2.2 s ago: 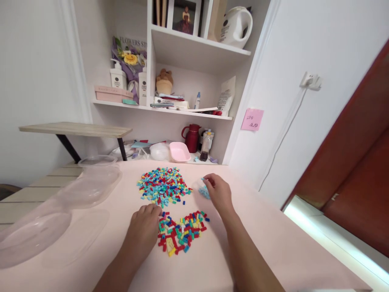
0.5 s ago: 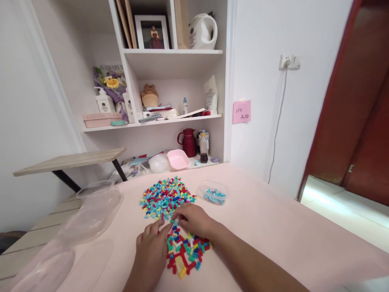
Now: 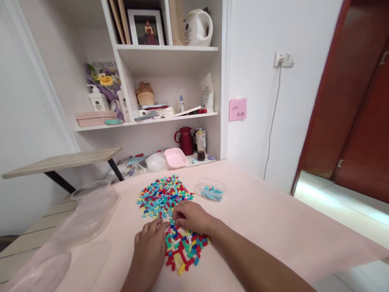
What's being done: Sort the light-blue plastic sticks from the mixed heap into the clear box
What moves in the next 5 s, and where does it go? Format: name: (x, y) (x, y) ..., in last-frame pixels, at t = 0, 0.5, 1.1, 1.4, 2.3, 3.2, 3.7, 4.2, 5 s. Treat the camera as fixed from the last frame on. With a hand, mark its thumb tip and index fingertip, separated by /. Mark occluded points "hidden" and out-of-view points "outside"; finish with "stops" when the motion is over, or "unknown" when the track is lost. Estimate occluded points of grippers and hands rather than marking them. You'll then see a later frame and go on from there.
light-blue plastic stick: hidden hidden hidden hidden hidden (172, 225) (191, 190) (209, 173) hidden
right hand: (178, 225)/(175, 222) (178, 220)/(175, 222) (179, 217)/(174, 222) (179, 223)/(174, 224) (193, 194)/(188, 196) (180, 229)/(173, 228) (191, 192)/(191, 191) (208, 173)/(209, 172) (213, 173)/(212, 169)

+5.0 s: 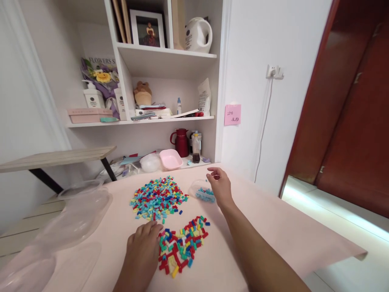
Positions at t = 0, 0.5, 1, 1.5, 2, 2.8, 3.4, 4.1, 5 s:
right hand: (209, 175)/(208, 171) (187, 193)/(184, 194) (176, 212)/(170, 211) (173, 221)/(167, 224) (172, 219)/(163, 215) (176, 225)/(165, 221) (175, 226)/(169, 226) (206, 181)/(204, 173) (182, 209)/(173, 211)

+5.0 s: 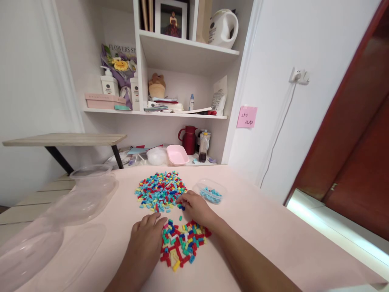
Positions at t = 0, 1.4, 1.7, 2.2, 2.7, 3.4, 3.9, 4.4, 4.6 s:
light-blue plastic stick: hidden hidden (176, 208) (199, 181) hidden hidden hidden hidden hidden
left hand: (156, 233)/(167, 220) (157, 233)/(168, 222) (157, 233)/(168, 221) (157, 231)/(167, 221) (157, 232)/(167, 221) (157, 232)/(167, 220) (159, 231)/(167, 220) (158, 228)/(167, 221) (154, 225)/(168, 221)
right hand: (186, 204)/(177, 204) (184, 205)/(178, 206) (178, 210)/(175, 208) (201, 182)/(199, 182) (191, 193)/(184, 192) (179, 211)/(168, 211) (182, 211)/(173, 210) (177, 211)/(173, 212) (178, 209)/(173, 211)

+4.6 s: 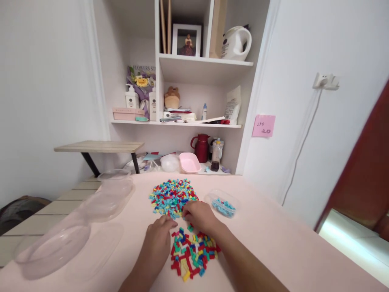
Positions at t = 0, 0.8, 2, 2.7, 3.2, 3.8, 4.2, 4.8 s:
light-blue plastic stick: hidden hidden hidden (178, 215) (182, 218) (203, 190) hidden hidden
left hand: (166, 230)/(179, 228) (157, 203)/(165, 198) (155, 209)/(162, 207) (157, 210)/(163, 208) stops
right hand: (189, 217)/(184, 218) (233, 195)/(227, 195) (183, 222)/(176, 217) (184, 222)/(177, 218) (186, 223)/(182, 221) (206, 193)/(203, 192) (228, 191)/(222, 186) (182, 219)/(173, 214)

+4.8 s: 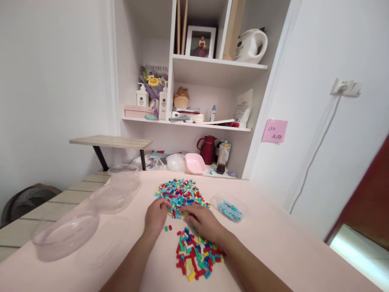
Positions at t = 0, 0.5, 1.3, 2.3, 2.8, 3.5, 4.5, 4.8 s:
light-blue plastic stick: hidden (180, 219) (178, 221) (177, 223) (179, 220) (229, 198) hidden hidden
right hand: (188, 218)/(179, 211) (185, 223)/(178, 216) (183, 226)/(177, 221) (182, 225)/(175, 223) (183, 219)/(179, 220) (235, 191)/(227, 188) (226, 217)/(219, 212) (216, 203)/(213, 203)

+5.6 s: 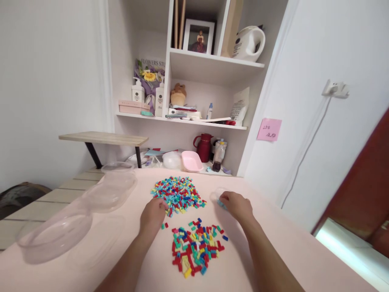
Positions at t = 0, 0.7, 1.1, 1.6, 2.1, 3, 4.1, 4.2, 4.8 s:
left hand: (162, 208)/(168, 210) (173, 211)/(181, 213) (172, 211)/(182, 212) (170, 211)/(180, 213) (170, 211)/(180, 213) (171, 210)/(180, 213) (169, 214)/(178, 216) stops
right hand: (223, 199)/(223, 203) (205, 194)/(200, 193) (187, 222)/(179, 219) (184, 224)/(184, 218) (186, 217)/(184, 219) (227, 187)/(225, 180) (200, 220)/(195, 223) (200, 221)/(196, 224) (194, 220)/(190, 224)

